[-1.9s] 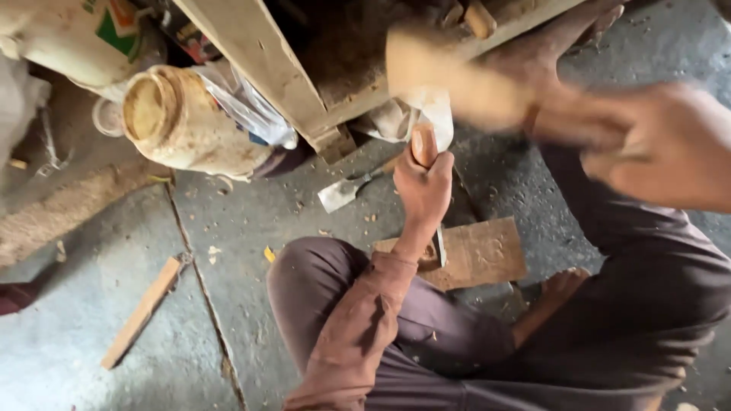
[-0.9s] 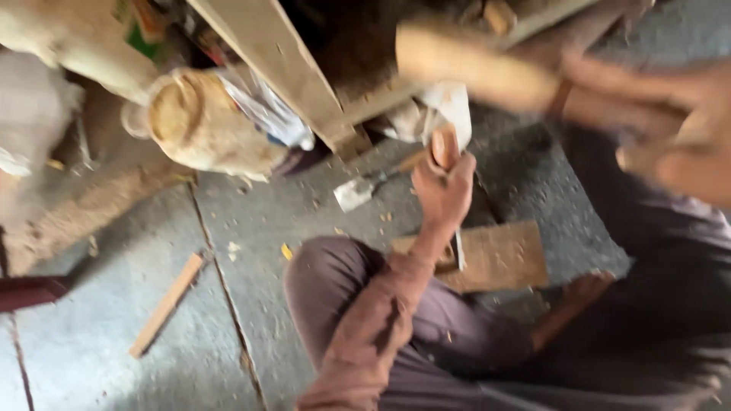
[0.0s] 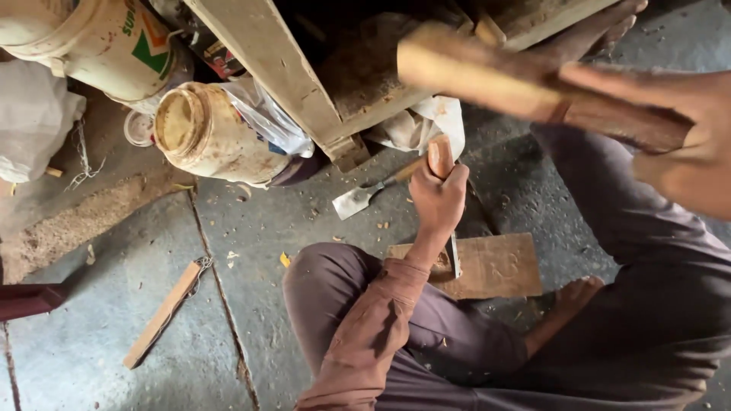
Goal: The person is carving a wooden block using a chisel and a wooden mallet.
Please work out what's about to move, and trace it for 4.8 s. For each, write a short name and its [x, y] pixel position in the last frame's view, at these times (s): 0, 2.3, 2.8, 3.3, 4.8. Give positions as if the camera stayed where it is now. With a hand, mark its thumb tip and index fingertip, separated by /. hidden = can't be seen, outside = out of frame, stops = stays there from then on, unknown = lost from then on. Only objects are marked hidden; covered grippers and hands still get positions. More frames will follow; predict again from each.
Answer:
wooden mallet: [548, 96] hidden [558, 153] [719, 215] [714, 265]
narrow chisel with wooden handle: [441, 164] [457, 173] [456, 172] [510, 233] [603, 212]
flat wooden block: [477, 266] [477, 266] [477, 266] [482, 287] [456, 238]
left hand: [460, 169]/[453, 180] [474, 172]/[464, 176] [473, 170]/[464, 173] [503, 238]/[509, 219] [627, 245]/[614, 228]

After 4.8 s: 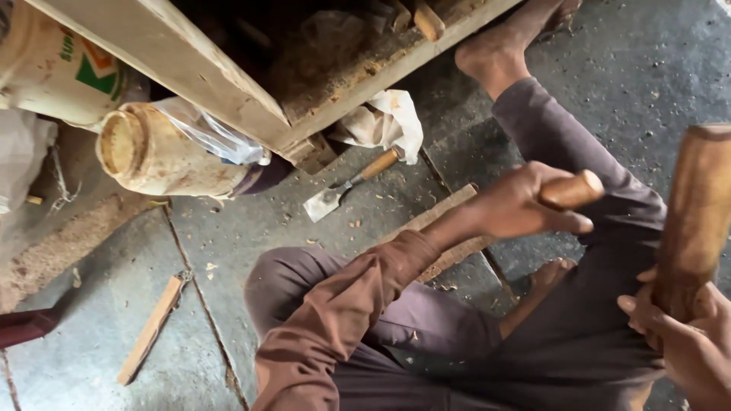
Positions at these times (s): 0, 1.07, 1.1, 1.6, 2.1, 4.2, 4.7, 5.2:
wooden mallet: [691, 234] [667, 231] [668, 231] [668, 232] [686, 217] [700, 228] [686, 238] [662, 213]
narrow chisel with wooden handle: [562, 193] [585, 199] [586, 198] [579, 185] [573, 184] [571, 188] [568, 187] [565, 172]
left hand: [586, 225]/[575, 208] [600, 220]/[596, 192] [600, 220]/[596, 192] [596, 203]/[589, 181] [582, 200]/[570, 184] [582, 201]/[567, 186] [578, 197]/[567, 180] [572, 187]/[559, 172]
right hand: [624, 303]/[644, 290] [614, 297]/[636, 280] [615, 297]/[637, 279] [611, 298]/[636, 280] [689, 274]/[708, 305] [675, 286]/[685, 283] [699, 317]/[716, 326] [667, 289]/[687, 286]

